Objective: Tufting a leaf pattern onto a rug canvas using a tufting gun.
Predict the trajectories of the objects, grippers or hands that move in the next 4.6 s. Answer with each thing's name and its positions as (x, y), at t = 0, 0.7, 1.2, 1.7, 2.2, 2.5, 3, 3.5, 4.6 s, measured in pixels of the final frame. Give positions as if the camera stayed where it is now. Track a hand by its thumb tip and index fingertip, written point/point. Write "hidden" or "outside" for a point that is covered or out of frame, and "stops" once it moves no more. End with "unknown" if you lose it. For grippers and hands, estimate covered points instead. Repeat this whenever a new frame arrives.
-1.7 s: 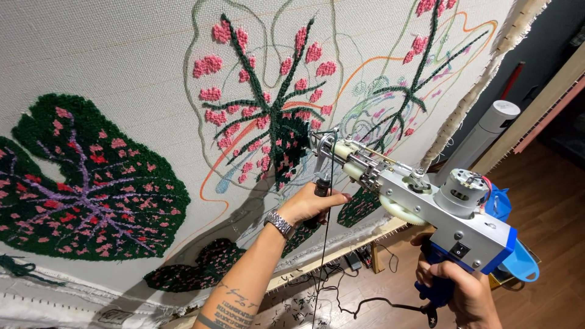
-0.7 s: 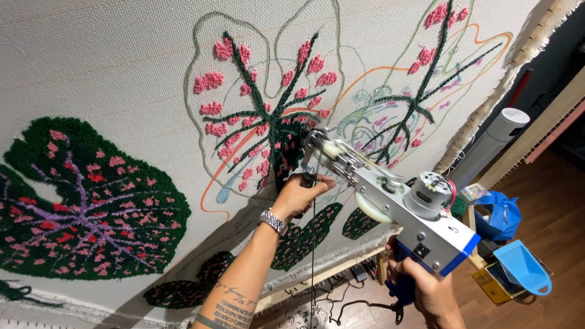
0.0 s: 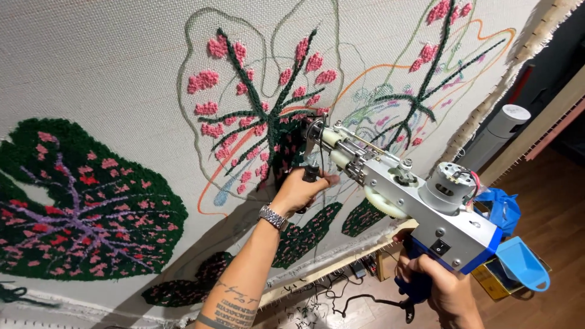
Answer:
silver and blue tufting gun: (407, 196) (445, 218) (430, 217) (403, 206) (395, 201) (402, 197) (423, 206) (451, 231) (395, 203)
left hand: (330, 181)/(332, 183) (348, 213)/(354, 219) (340, 215)/(344, 220) (332, 194)/(335, 190) (334, 182)/(332, 179) (337, 175)/(334, 175) (334, 200)/(339, 200) (351, 218)/(345, 222) (335, 195)/(333, 192)
right hand: (414, 262)/(406, 243) (473, 296)/(452, 265) (453, 288)/(435, 266) (419, 269)/(412, 260) (407, 264)/(402, 251) (412, 259)/(405, 244) (440, 275)/(431, 254) (472, 304)/(456, 278) (411, 266)/(404, 252)

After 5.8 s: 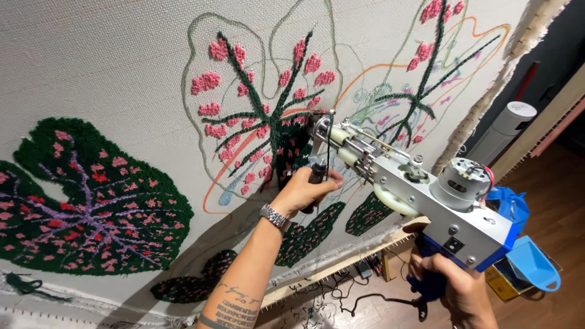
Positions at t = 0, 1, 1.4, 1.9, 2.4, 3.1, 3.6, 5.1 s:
silver and blue tufting gun: (416, 196) (430, 209) (423, 204) (390, 200) (392, 193) (417, 193) (459, 216) (399, 186)
left hand: (339, 184)/(340, 183) (344, 206)/(347, 212) (343, 201)/(342, 207) (330, 181)/(327, 181) (328, 173)/(324, 172) (340, 175)/(339, 178) (361, 206)/(352, 206) (344, 171)/(340, 171)
right hand: (429, 259)/(422, 251) (450, 279)/(438, 257) (442, 273)/(436, 263) (395, 261)/(388, 243) (394, 253)/(387, 232) (430, 255)/(421, 246) (479, 286)/(452, 255) (417, 244)/(415, 239)

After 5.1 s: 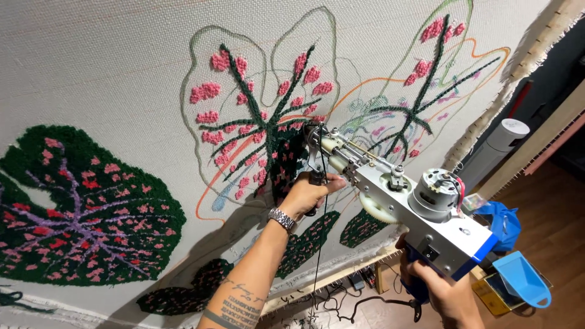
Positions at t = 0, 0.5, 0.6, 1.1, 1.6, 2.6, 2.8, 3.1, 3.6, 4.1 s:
silver and blue tufting gun: (399, 203) (411, 197) (418, 202) (458, 227) (443, 223) (415, 204) (418, 203) (439, 214) (467, 233) (444, 224)
left hand: (343, 185)/(339, 184) (344, 180)/(342, 181) (344, 189)/(342, 187) (359, 224)/(355, 223) (358, 228)/(356, 226) (347, 186)/(344, 185) (345, 186)/(346, 185) (352, 206)/(356, 206) (363, 224)/(366, 222) (351, 228)/(340, 225)
right hand: (416, 264)/(415, 258) (425, 260)/(420, 256) (433, 266)/(425, 255) (482, 302)/(457, 269) (467, 293)/(449, 267) (427, 266)/(413, 250) (429, 269)/(414, 249) (457, 284)/(445, 261) (492, 312)/(462, 269) (467, 298)/(448, 269)

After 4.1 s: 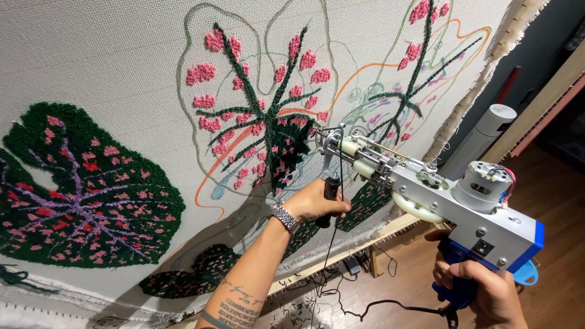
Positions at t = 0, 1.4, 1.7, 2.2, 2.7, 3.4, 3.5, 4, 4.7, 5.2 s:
silver and blue tufting gun: (434, 199) (393, 187) (398, 183) (445, 209) (392, 205) (272, 217) (273, 217) (273, 223) (267, 229) (264, 233)
left hand: (347, 208)/(336, 206) (343, 169)/(337, 172) (344, 168)/(337, 169) (361, 193)/(350, 196) (312, 211)/(313, 205) (233, 243)/(228, 249) (233, 242)/(230, 249) (230, 254)/(230, 249) (230, 249)/(229, 255) (227, 253)/(226, 255)
right hand: (457, 266)/(439, 242) (412, 246)/(409, 236) (419, 244)/(416, 240) (460, 269)/(440, 244) (464, 265)/(436, 213) (313, 129)/(315, 128) (314, 128)/(316, 127) (309, 134)/(313, 137) (309, 140)/(313, 136) (307, 151)/(314, 145)

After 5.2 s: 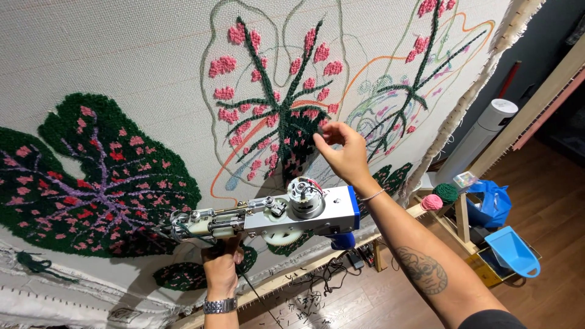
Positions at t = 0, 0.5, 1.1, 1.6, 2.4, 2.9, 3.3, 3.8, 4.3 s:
silver and blue tufting gun: (272, 220) (273, 223) (274, 224) (273, 225) (274, 228) (277, 227) (278, 229) stops
right hand: (317, 138)/(323, 132) (316, 139)/(321, 135) (311, 136)/(318, 138) (311, 139)/(316, 137) (311, 136)/(314, 133) (309, 140)/(315, 137) (313, 152)/(317, 150) (319, 121)/(323, 123) (325, 130)/(326, 129)

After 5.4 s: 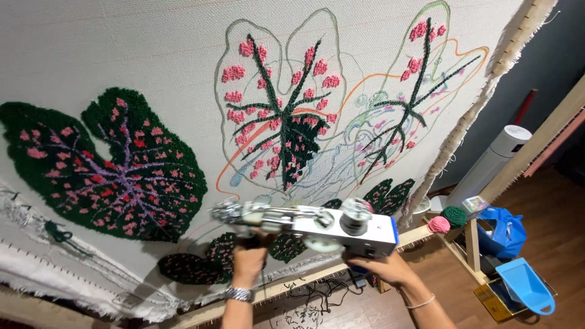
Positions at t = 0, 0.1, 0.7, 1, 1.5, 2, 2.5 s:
silver and blue tufting gun: (315, 227) (347, 238) (447, 239) (449, 236) (451, 228) (432, 220) (430, 205)
left hand: (265, 236)/(264, 234) (297, 243)/(291, 241) (380, 238)/(375, 238) (375, 234)/(380, 234) (375, 229)/(372, 242) (364, 206)/(365, 201) (356, 200)/(362, 201)
right hand: (352, 263)/(350, 250) (378, 273)/(377, 264) (465, 281)/(463, 276) (471, 279)/(466, 271) (474, 270)/(471, 264) (446, 267)/(446, 259) (452, 257)/(444, 249)

